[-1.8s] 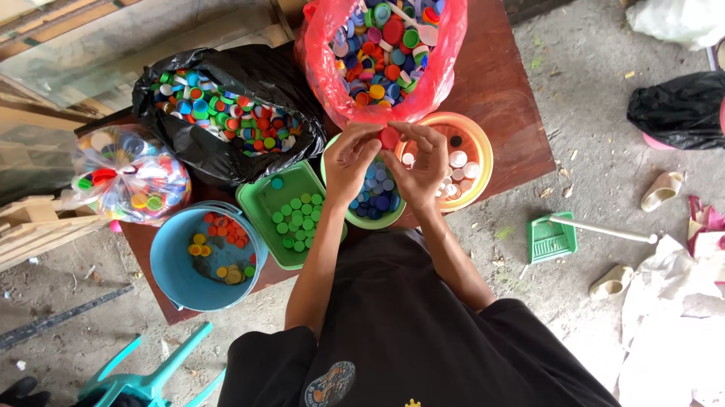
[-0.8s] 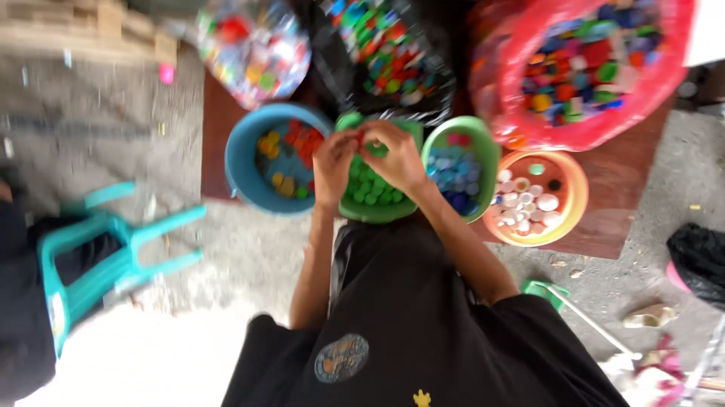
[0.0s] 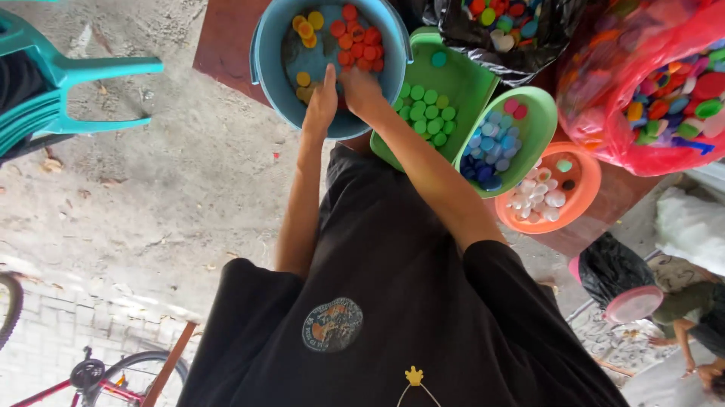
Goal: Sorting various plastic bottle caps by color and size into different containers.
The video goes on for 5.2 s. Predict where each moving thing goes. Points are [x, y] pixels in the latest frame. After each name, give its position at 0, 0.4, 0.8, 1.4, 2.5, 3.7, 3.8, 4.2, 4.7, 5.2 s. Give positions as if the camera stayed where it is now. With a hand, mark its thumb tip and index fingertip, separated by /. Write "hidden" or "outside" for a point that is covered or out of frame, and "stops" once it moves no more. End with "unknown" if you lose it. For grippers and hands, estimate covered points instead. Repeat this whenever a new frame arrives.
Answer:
yellow bottle cap: [634, 111] [634, 111] [634, 111] [634, 111] [644, 183] [612, 235] [612, 232] [576, 207] [527, 187] [450, 153]
left hand: [330, 73]/[334, 75] [335, 61]/[346, 71] [434, 105]/[425, 75] [654, 216]/[671, 199] [682, 214]/[718, 210] [656, 289]/[694, 284] [652, 287]/[687, 281] [624, 234]/[634, 230] [533, 203]/[542, 198] [452, 172]/[459, 152]
right hand: [344, 87]/[339, 85] [348, 93]/[348, 86] [445, 136]/[469, 108] [673, 230]/[703, 227] [699, 232]/outside [644, 291]/[697, 285] [645, 287]/[688, 279] [627, 246]/[638, 225] [546, 213]/[558, 204] [467, 176]/[474, 155]

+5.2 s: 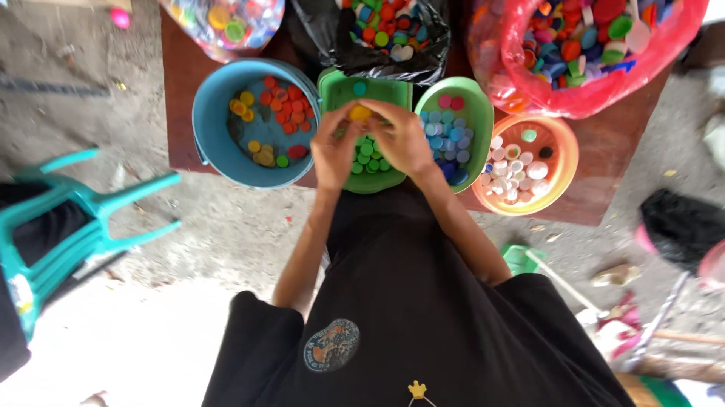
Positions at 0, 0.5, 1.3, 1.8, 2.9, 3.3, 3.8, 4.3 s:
yellow bottle cap: [359, 113] [253, 134] stops
left hand: [358, 123]/[353, 102] [257, 141]/[246, 131] [252, 139]/[236, 132] [341, 126]/[318, 98] [516, 145]/[523, 95] [533, 111]/[544, 80] [528, 95]/[537, 82] [527, 90]/[536, 76]
right hand: [368, 120]/[363, 99] [254, 142]/[244, 126] [246, 132]/[231, 112] [354, 146]/[355, 117] [531, 150]/[581, 131] [554, 113]/[589, 92] [551, 72]/[562, 52] [543, 61]/[548, 50]

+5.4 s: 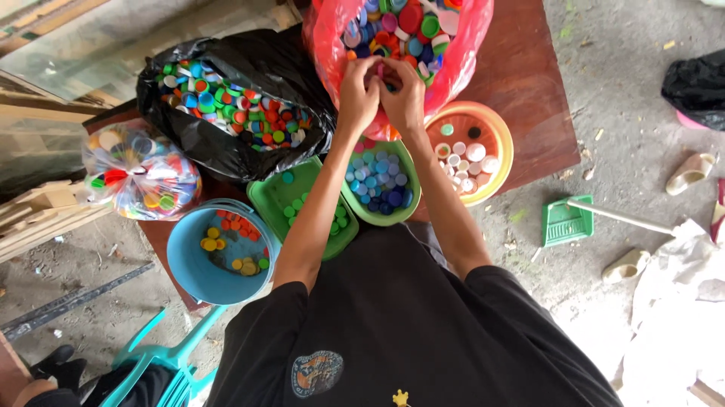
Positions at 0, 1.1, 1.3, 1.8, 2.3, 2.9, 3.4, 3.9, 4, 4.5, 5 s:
pink bottle cap: [381, 70] [386, 101] [380, 124] [353, 170] [355, 176] [368, 170] [368, 163] [348, 187] [339, 194] [357, 178] [368, 153]
left hand: [377, 76]/[380, 56] [384, 107]/[378, 92] [375, 130]/[371, 119] [346, 176]/[346, 163] [348, 181]/[347, 170] [362, 178]/[359, 166] [361, 172]/[360, 160] [338, 192]/[340, 180] [329, 198]/[331, 187] [355, 184]/[354, 174] [371, 163]/[359, 148]
right hand: [378, 79]/[382, 58] [383, 110]/[391, 92] [376, 135]/[384, 119] [349, 186]/[351, 168] [353, 193]/[352, 177] [367, 185]/[370, 169] [365, 181]/[370, 162] [342, 201]/[339, 182] [332, 207]/[328, 190] [354, 189]/[354, 180] [368, 158]/[368, 150]

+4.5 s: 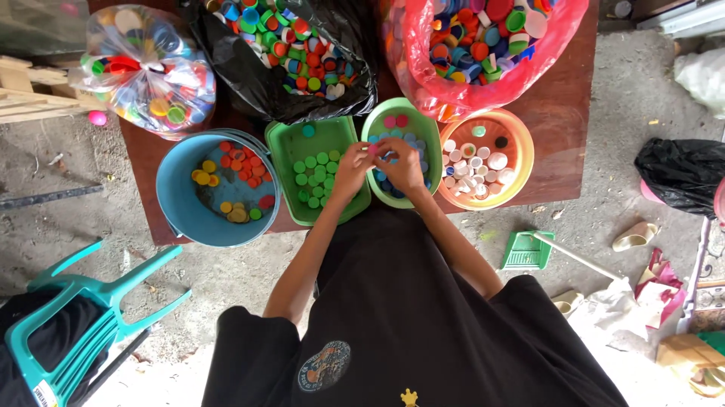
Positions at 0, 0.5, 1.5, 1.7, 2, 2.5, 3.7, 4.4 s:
pink bottle cap: [373, 149] [390, 127] [388, 152] stops
orange bottle cap: hidden hidden hidden hidden hidden hidden [374, 129] [282, 182]
left hand: [370, 154]/[371, 144] [392, 138]/[384, 119] [391, 147]/[381, 123] [390, 150]/[379, 125] [393, 139]/[383, 111] [443, 88]/[456, 67] [367, 141]/[369, 129] [282, 194]/[270, 183]
right hand: [373, 158]/[376, 149] [392, 133]/[395, 124] [392, 139]/[391, 128] [392, 141]/[392, 134] [414, 128]/[416, 122] [466, 85]/[478, 67] [379, 134]/[381, 122] [292, 190]/[287, 172]

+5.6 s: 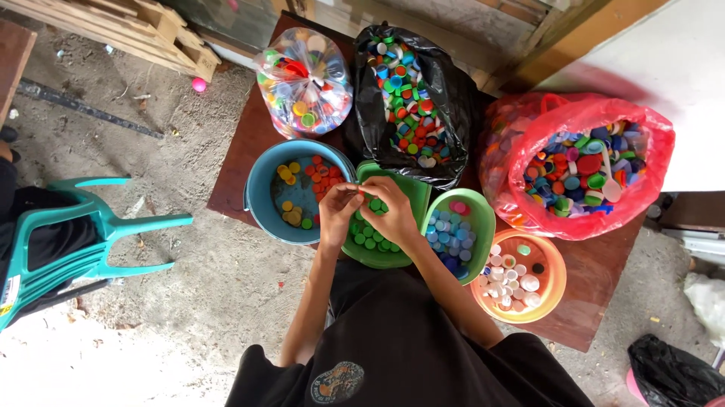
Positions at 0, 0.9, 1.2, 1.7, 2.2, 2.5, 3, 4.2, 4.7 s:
orange bottle cap: [360, 189] [352, 204] [351, 199] [348, 204] [342, 210] [344, 210] [345, 212] [345, 215] [303, 193]
left hand: [360, 197]/[357, 186] [347, 202]/[345, 195] [347, 202]/[344, 193] [344, 201]/[343, 195] [340, 212]/[337, 202] [344, 214]/[342, 201] [350, 213]/[344, 205] [343, 217]/[339, 210] [296, 206]/[300, 195]
right hand: [360, 205]/[361, 186] [351, 213]/[349, 197] [351, 209]/[352, 192] [350, 213]/[348, 197] [343, 220]/[336, 204] [346, 221]/[341, 205] [349, 224]/[344, 207] [346, 223]/[342, 206] [307, 200]/[297, 184]

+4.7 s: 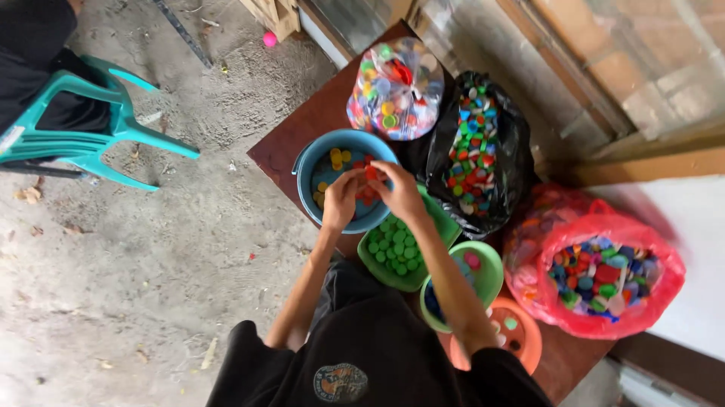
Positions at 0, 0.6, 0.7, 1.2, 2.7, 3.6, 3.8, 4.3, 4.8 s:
large red lid: [607, 275] [607, 275] [607, 275] [607, 275] [607, 275] [610, 267] [592, 268] [526, 248] [506, 237]
left hand: [356, 180]/[363, 172] [344, 139]/[352, 141] [343, 137]/[351, 138] [334, 138]/[334, 128] [625, 286]/[643, 285] [643, 292]/[671, 284] [636, 295]/[665, 290] [594, 294]/[623, 281] [564, 280]/[593, 261]
right hand: [373, 179]/[373, 161] [351, 166]/[353, 160] [350, 161]/[352, 155] [384, 156]/[382, 144] [623, 307]/[657, 309] [660, 300]/[705, 312] [652, 304]/[697, 318] [596, 289]/[604, 269] [575, 274]/[567, 251]

